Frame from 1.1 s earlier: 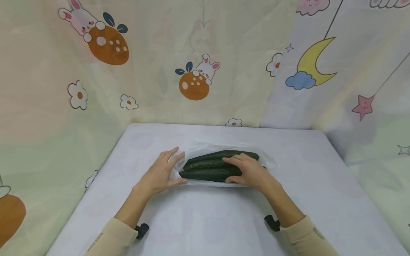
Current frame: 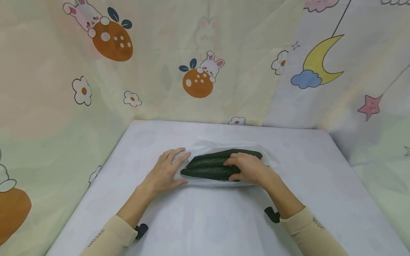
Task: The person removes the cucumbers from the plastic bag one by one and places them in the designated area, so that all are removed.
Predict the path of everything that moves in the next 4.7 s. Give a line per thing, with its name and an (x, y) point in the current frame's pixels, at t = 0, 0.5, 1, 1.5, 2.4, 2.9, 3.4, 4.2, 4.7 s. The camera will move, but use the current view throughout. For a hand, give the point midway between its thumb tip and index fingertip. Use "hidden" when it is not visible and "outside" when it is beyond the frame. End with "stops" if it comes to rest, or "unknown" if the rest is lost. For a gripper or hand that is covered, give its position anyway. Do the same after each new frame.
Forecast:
dark green cucumber: (220, 174) (221, 173) (223, 173) (225, 173) (224, 172) (224, 170) (225, 157) (236, 148) (257, 149)
right hand: (228, 175) (228, 174) (231, 175) (232, 175) (232, 172) (233, 170) (235, 164) (248, 159) (266, 158)

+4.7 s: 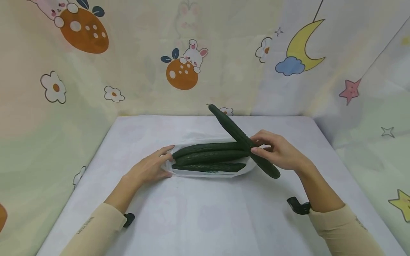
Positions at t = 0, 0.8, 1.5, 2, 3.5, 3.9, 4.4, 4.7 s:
dark green cucumber: (243, 140) (262, 133) (276, 134) (285, 136) (318, 150) (325, 153) (324, 155) (323, 156)
right hand: (252, 148) (263, 142) (276, 141) (287, 140) (321, 148) (328, 151) stops

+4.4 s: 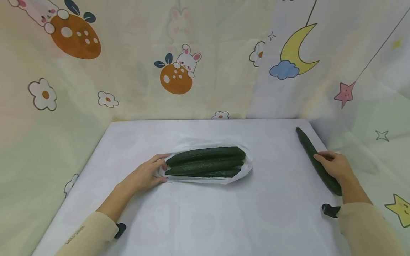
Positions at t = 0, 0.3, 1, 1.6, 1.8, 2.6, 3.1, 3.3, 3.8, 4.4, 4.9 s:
right hand: (321, 155) (322, 154) (312, 148) (294, 138) (286, 139) (258, 139) (241, 142) (234, 145) (223, 152) (212, 162) (204, 167)

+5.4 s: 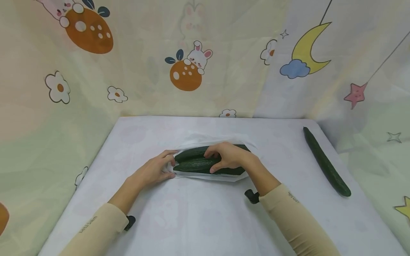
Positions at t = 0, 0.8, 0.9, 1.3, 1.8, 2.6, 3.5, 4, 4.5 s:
dark green cucumber: (211, 166) (211, 167) (211, 167) (211, 166) (214, 162) (222, 151) (247, 149) (259, 150) (275, 149)
right hand: (208, 166) (207, 170) (207, 170) (208, 168) (207, 163) (214, 150) (239, 145) (253, 142) (271, 140)

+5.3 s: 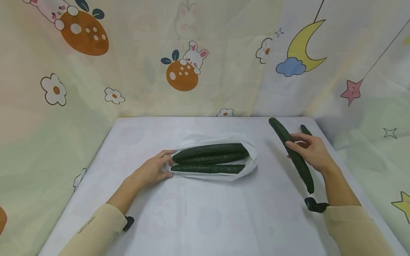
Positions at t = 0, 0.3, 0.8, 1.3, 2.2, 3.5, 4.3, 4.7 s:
dark green cucumber: (294, 153) (304, 157) (310, 161) (310, 159) (311, 159) (313, 163) stops
right hand: (290, 141) (301, 144) (309, 149) (308, 146) (307, 147) (300, 137) (288, 133) (287, 131)

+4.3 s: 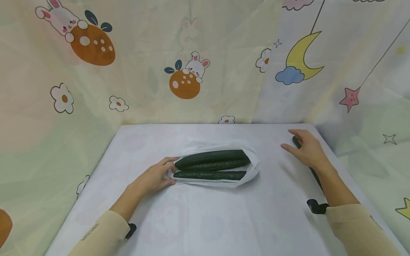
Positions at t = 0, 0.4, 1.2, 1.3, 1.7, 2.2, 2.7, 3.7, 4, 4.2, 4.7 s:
right hand: (289, 139) (288, 136) (273, 140) (271, 139) (259, 138) (250, 140) (236, 141) (214, 153) (209, 158) stops

